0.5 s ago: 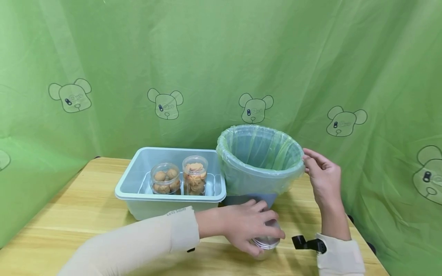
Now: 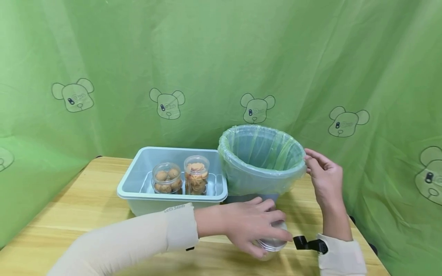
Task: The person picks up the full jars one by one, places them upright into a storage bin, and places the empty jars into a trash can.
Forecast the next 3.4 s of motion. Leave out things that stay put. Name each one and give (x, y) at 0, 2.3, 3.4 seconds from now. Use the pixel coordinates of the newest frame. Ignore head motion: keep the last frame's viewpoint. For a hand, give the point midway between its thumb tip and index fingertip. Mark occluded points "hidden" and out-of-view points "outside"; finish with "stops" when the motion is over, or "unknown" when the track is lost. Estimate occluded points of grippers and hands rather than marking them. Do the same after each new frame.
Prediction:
empty clear plastic jar with lid: (271, 239) (302, 160) hidden
left hand: (289, 245) (321, 168) unknown

